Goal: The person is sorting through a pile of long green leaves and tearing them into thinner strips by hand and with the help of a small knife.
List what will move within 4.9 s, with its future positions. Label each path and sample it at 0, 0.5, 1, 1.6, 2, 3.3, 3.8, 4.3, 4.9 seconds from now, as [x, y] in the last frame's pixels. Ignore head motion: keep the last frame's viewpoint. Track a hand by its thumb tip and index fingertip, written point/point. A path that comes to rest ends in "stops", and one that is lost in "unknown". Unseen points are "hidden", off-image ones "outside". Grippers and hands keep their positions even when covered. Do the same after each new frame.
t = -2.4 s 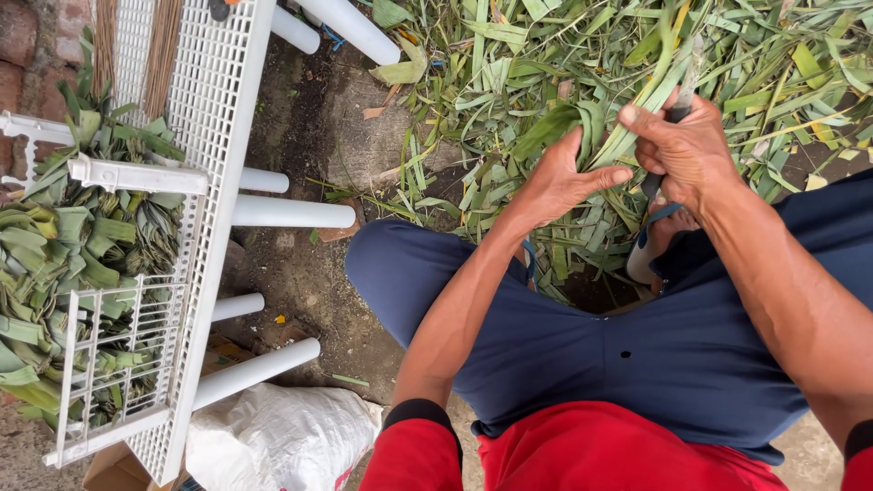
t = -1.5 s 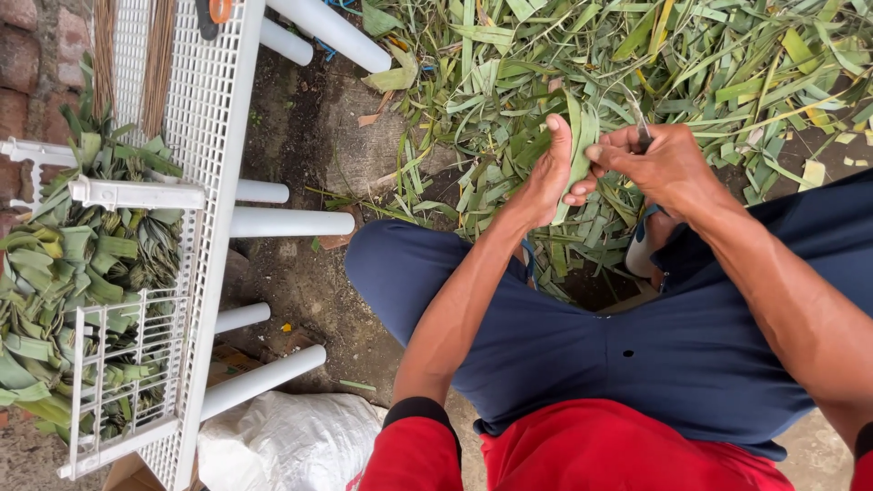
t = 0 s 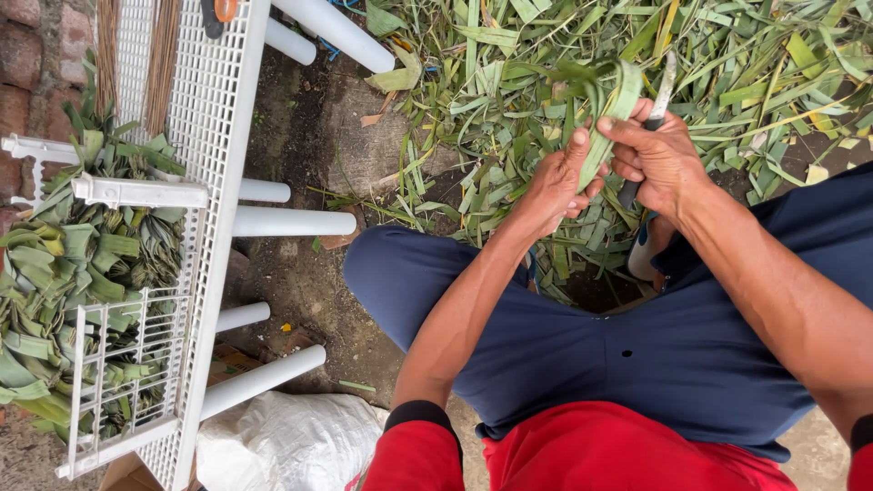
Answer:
small knife with black handle: [653, 123] [672, 123] [627, 173] [621, 110] [595, 112] [587, 106] [564, 95] [554, 102] hidden
small bunch of long green leaves: [602, 134] [582, 132] [566, 142] [563, 105] [541, 118] [537, 117] [542, 108] [542, 110] [546, 130]
left hand: [580, 127]/[609, 169] [582, 149]/[590, 157] [575, 143]/[583, 156] [566, 117]/[588, 124] [532, 109]/[566, 132] [481, 97]/[569, 119] [478, 92]/[568, 105] [491, 96]/[548, 110] [548, 126]/[563, 143]
right hand: [598, 124]/[611, 119] [661, 92]/[642, 94] [615, 148]/[614, 175] [611, 99]/[623, 98] [584, 103]/[592, 104] [583, 102]/[579, 94] [576, 103]/[573, 110] [576, 110]/[573, 133] [610, 127]/[557, 102]

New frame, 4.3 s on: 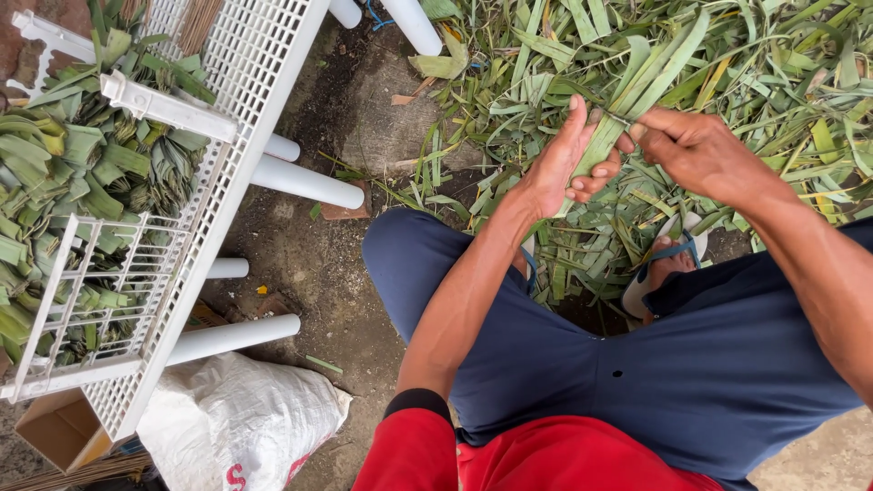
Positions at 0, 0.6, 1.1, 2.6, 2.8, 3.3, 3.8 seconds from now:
small knife with black handle: [622, 121] hidden hidden [658, 143] [669, 136] [690, 132] [712, 129]
small bunch of long green leaves: [611, 125] [603, 148] [596, 152] [612, 150] [621, 144] [603, 149] [579, 84]
left hand: [572, 98]/[610, 128] [610, 144]/[616, 164] [568, 108]/[615, 149] [629, 163]/[635, 169] [641, 161]/[642, 165] [627, 135]/[619, 135] [565, 51]/[604, 32]
right hand: [641, 134]/[631, 156] [663, 159]/[621, 123] [641, 147]/[629, 142] [649, 159]/[648, 102] [662, 151]/[663, 96] [855, 71]/[851, 74] [666, 131]/[653, 130]

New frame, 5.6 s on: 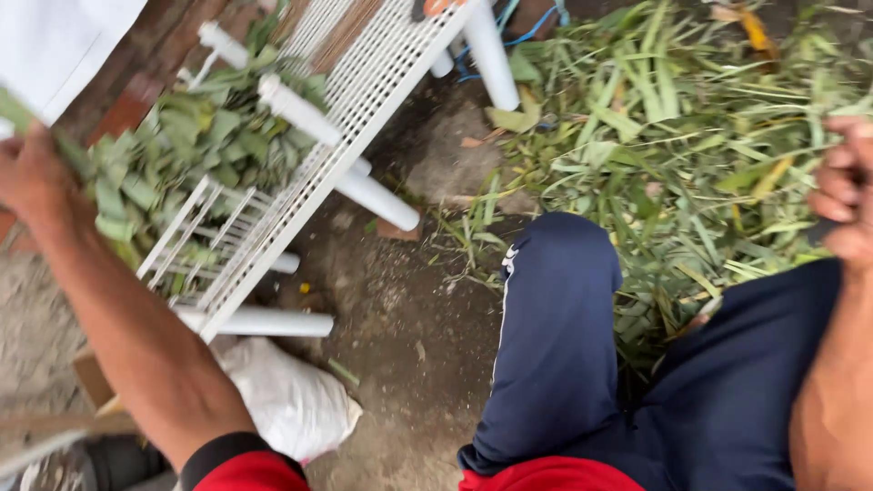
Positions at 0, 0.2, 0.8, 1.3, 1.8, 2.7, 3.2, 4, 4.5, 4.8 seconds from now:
small knife with black handle: [827, 225] outside outside outside outside [797, 293] [850, 284] [827, 302] [834, 297] [829, 264]
small bunch of long green leaves: [38, 130] [55, 146] [100, 189] stops
loose heap of leaf scraps: [668, 150] [668, 150] [668, 150] [668, 150] [668, 150] [741, 166] [728, 184] [712, 208] [675, 196] [675, 196]
left hand: [43, 123]/[42, 144] [91, 142]/[50, 171] [167, 106]/[128, 108] [482, 118]/[464, 104] [579, 154]/[569, 144] [764, 69]/[758, 40] unknown
right hand: [849, 136]/[832, 127] [842, 132]/[835, 131] outside outside outside/[867, 250] [810, 313]/[788, 273] [847, 293]/[832, 267] outside/[836, 330] [825, 301]/[824, 283] [806, 264]/[815, 250]

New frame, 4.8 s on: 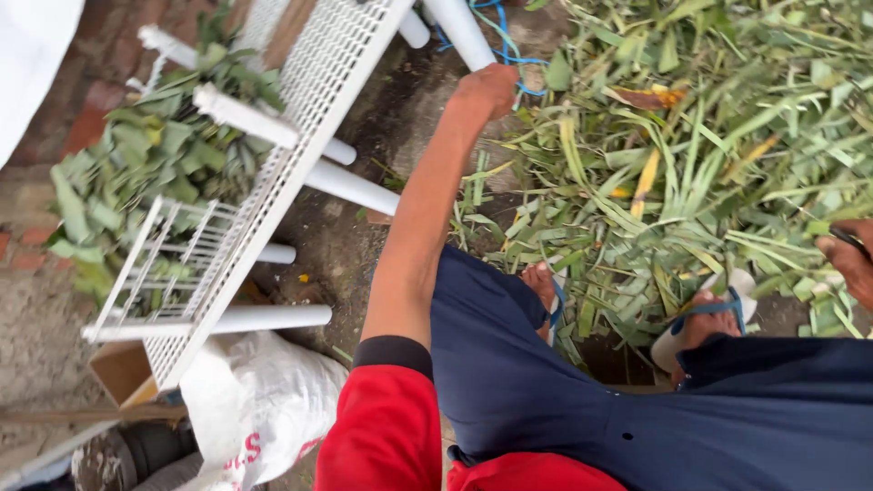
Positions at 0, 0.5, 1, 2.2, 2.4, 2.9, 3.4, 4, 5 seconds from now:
small knife with black handle: [846, 239] [807, 208] [795, 221] [747, 211] [747, 211] [741, 213] [739, 210] [739, 215] [727, 221]
bundle of thin brown sticks: [291, 27] [291, 27] [291, 27] outside outside outside outside stops
left hand: [501, 103]/[505, 89] [486, 49]/[489, 58] outside [314, 6]/[298, 8] [316, 9]/[299, 8] [308, 6]/outside [302, 1]/[305, 1] outside outside
right hand: [819, 240]/[831, 223] [773, 210]/[792, 220] [767, 224]/[783, 235] [727, 218]/[738, 200] [726, 216]/[736, 205] [722, 222]/[735, 210] [719, 220]/[734, 239] [722, 227]/[728, 215] [713, 231]/[720, 215]

